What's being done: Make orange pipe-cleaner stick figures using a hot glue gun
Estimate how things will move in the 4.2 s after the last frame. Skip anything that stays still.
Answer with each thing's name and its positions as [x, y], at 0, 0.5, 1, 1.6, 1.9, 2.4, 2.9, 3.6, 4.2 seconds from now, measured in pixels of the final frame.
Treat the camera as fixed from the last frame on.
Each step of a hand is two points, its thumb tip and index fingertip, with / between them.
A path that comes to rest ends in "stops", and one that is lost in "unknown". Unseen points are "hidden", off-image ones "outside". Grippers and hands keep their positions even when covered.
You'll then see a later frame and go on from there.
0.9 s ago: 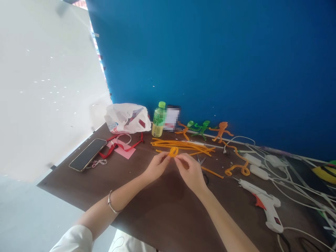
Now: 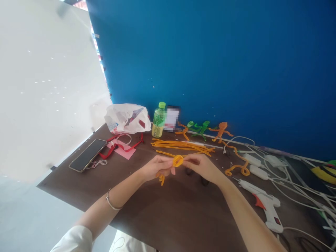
orange pipe-cleaner bundle with coiled head: [176, 162] [180, 170] [174, 159] [173, 155] [172, 156] [171, 156] [169, 158] [172, 156] [172, 158]
left hand: [172, 161]/[173, 167] [178, 172]/[177, 174] [172, 161]/[173, 157] [170, 154]/[173, 154] [170, 155]/[172, 157] [169, 155]/[170, 160] [169, 159]/[170, 162] [174, 159]/[172, 163] [172, 158]/[172, 166]
right hand: [182, 161]/[181, 165] [182, 156]/[183, 160] [182, 161]/[179, 164] [179, 163]/[175, 163] [178, 162]/[175, 164] [176, 159]/[174, 165] [176, 157]/[174, 154] [176, 157]/[175, 159] [177, 157]/[178, 157]

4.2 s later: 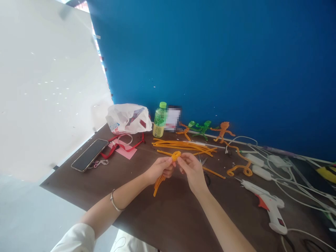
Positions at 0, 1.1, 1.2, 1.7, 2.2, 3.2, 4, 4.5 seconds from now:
orange pipe-cleaner bundle with coiled head: [174, 158] [169, 160] [169, 160] [172, 162] [173, 159] [174, 158] [173, 163] [173, 166]
left hand: [173, 158]/[173, 166] [167, 152]/[169, 165] [167, 152]/[169, 165] [173, 156]/[175, 167] [174, 160]/[173, 168] [174, 160]/[173, 164] [172, 156]/[176, 166] [173, 156]/[178, 168]
right hand: [178, 157]/[179, 157] [176, 161]/[176, 163] [176, 161]/[176, 163] [179, 160]/[180, 161] [178, 161]/[179, 162] [177, 162]/[176, 163] [179, 163]/[178, 164] [180, 163]/[179, 163]

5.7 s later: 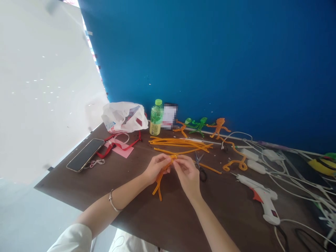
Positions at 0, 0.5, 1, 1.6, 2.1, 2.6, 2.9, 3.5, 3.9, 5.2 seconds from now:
white hot glue gun: [263, 195] [263, 195] [263, 195] [266, 191] [268, 190] [203, 172] [201, 171] [200, 170] [200, 170] [207, 172]
left hand: [171, 158]/[171, 161] [174, 161]/[175, 155] [175, 163]/[175, 160] [172, 160]/[171, 159] [175, 162]/[173, 161] [174, 162]/[173, 160] [174, 163]/[173, 161] [175, 165]/[174, 162] [175, 163]/[173, 161] [173, 160]/[171, 159]

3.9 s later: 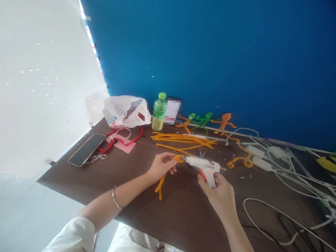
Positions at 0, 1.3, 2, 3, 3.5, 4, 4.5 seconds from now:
white hot glue gun: [206, 167] [213, 169] [212, 169] [210, 169] [216, 172] [216, 173] [224, 176]
right hand: [198, 176]/[205, 181] [203, 176]/[209, 179] [205, 177]/[208, 181] [199, 177]/[217, 173] [203, 177]/[230, 175] [203, 178]/[231, 176] [208, 177]/[242, 174]

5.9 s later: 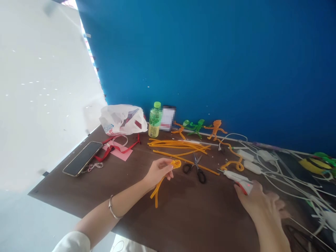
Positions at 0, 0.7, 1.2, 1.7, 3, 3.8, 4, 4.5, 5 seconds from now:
orange pipe-cleaner bundle with coiled head: [174, 165] [173, 178] [175, 174] [179, 172] [179, 157] [184, 165] [186, 167] [185, 165] [181, 159]
white hot glue gun: [242, 182] [249, 187] stops
left hand: [175, 165]/[174, 163] [178, 174]/[178, 174] [177, 171]/[177, 170] [179, 174]/[180, 170] [172, 159]/[180, 154] [176, 166]/[185, 166] [177, 168]/[186, 169] [176, 166]/[184, 166] [181, 160]/[180, 157]
right hand: [235, 179]/[247, 178] [184, 172]/[182, 169] [184, 170]/[184, 166] [187, 168]/[183, 172] [182, 155]/[179, 156] [185, 163]/[184, 166] [188, 166]/[185, 167] [187, 162]/[183, 161] [188, 157]/[185, 158]

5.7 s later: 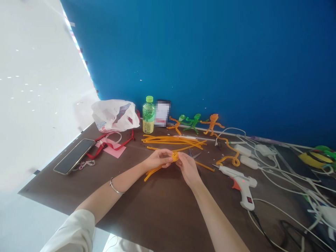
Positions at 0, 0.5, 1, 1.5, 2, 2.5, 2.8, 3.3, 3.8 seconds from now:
right hand: [178, 152]/[178, 160] [174, 156]/[175, 156] [179, 153]/[177, 159] [179, 153]/[177, 151] [178, 157]/[173, 156] [177, 157]/[174, 158] [178, 156]/[175, 157] [177, 157]/[173, 157] [175, 158]/[171, 155]

